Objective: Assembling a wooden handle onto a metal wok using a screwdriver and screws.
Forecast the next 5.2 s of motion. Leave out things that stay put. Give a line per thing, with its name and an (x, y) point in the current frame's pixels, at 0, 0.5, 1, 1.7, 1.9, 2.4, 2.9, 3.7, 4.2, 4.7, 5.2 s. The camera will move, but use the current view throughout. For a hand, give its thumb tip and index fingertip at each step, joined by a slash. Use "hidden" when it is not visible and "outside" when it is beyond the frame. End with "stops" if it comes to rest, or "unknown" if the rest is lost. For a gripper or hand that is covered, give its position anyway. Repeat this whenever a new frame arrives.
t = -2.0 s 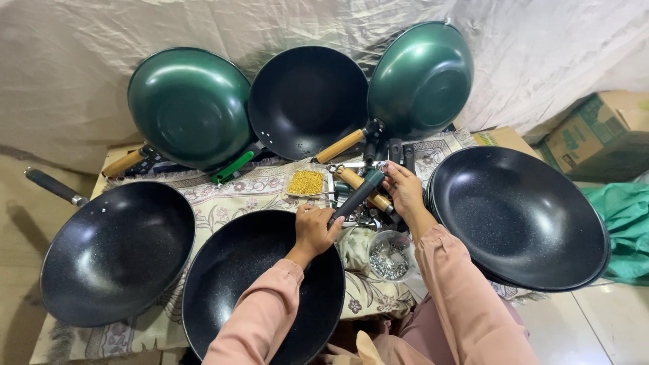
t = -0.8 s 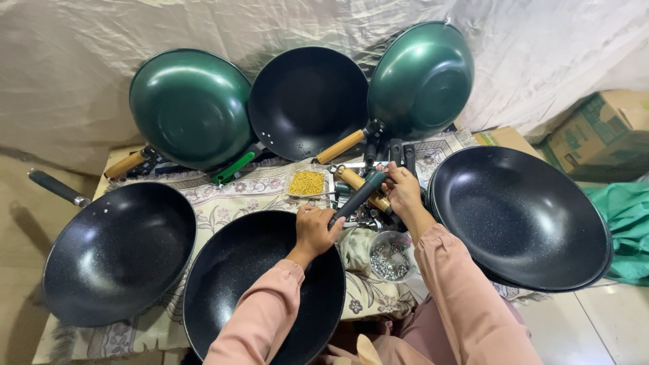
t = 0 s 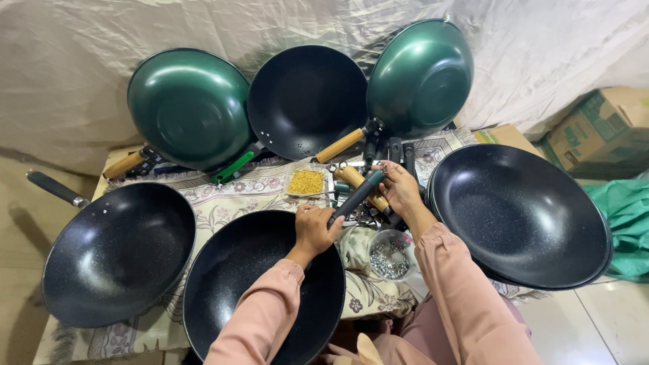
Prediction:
dark green wok handle: (358, 197) (359, 196) (358, 197) (367, 190) stops
left hand: (345, 217)/(335, 214) (345, 218)/(337, 215) (346, 222)/(333, 215) (374, 198)/(371, 172) (372, 198)/(370, 174) (373, 198)/(369, 176) (372, 198)/(369, 177) (373, 202)/(371, 179) (370, 197)/(367, 176) (382, 193)/(370, 176) (380, 187)/(369, 180)

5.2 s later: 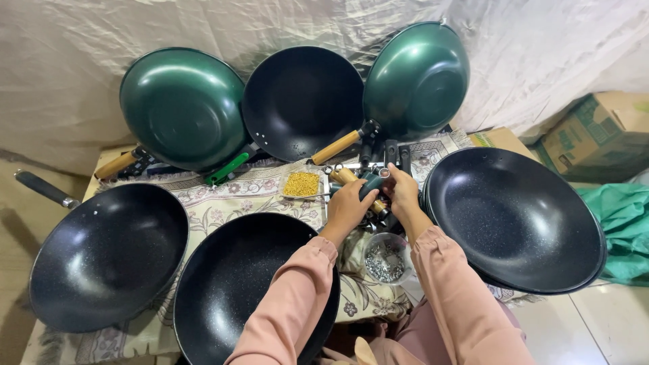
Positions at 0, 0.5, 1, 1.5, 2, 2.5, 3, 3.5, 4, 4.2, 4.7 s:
right hand: (389, 163)/(389, 171) (383, 168)/(390, 177) (391, 161)/(392, 174) (391, 161)/(392, 172) (380, 167)/(394, 173) (391, 167)/(386, 163) (390, 162)/(382, 164) (392, 163)/(382, 163) (388, 168)/(381, 159) (387, 166)/(381, 161) (378, 170)/(383, 166)

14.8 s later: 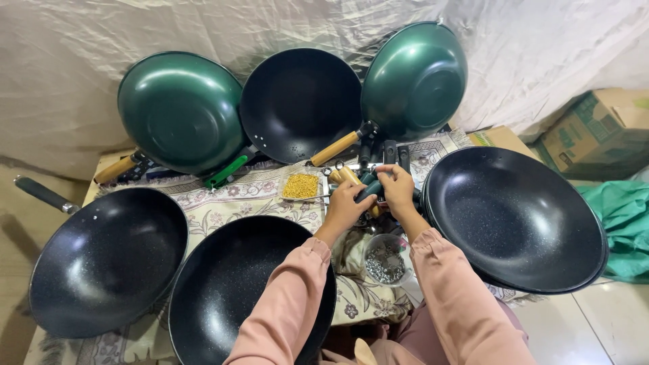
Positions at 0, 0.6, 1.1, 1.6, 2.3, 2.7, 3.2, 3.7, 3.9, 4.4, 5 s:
dark green wok handle: (366, 193) (362, 189) (361, 188) (361, 188) (362, 190) (363, 190) (360, 195) (352, 201) stops
left hand: (375, 197)/(366, 189) (370, 195)/(362, 185) (369, 193)/(361, 182) (370, 192)/(361, 183) (373, 195)/(363, 184) (373, 197)/(363, 186) (363, 208)/(356, 188) (345, 223)/(335, 213) stops

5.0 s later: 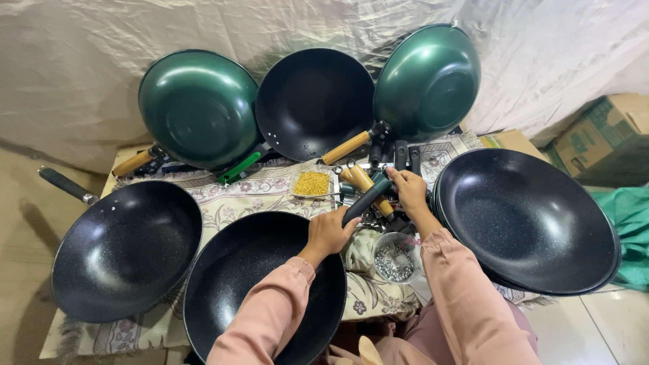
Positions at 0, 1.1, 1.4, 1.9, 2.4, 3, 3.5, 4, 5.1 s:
small screw: hidden hidden hidden hidden hidden hidden hidden (306, 172) (358, 192)
left hand: (360, 221)/(348, 213) (359, 222)/(347, 214) (358, 221)/(348, 214) (358, 220)/(347, 213) (345, 208)/(340, 203) (305, 187)/(304, 189) (303, 187)/(306, 188) (302, 175)/(302, 174) (347, 198)/(349, 199)
right hand: (389, 169)/(391, 183) (389, 168)/(391, 183) (389, 169)/(391, 183) (388, 171)/(390, 183) (384, 172)/(385, 162) (313, 186)/(311, 185) (317, 185)/(317, 187) (311, 179)/(312, 178) (361, 187)/(360, 188)

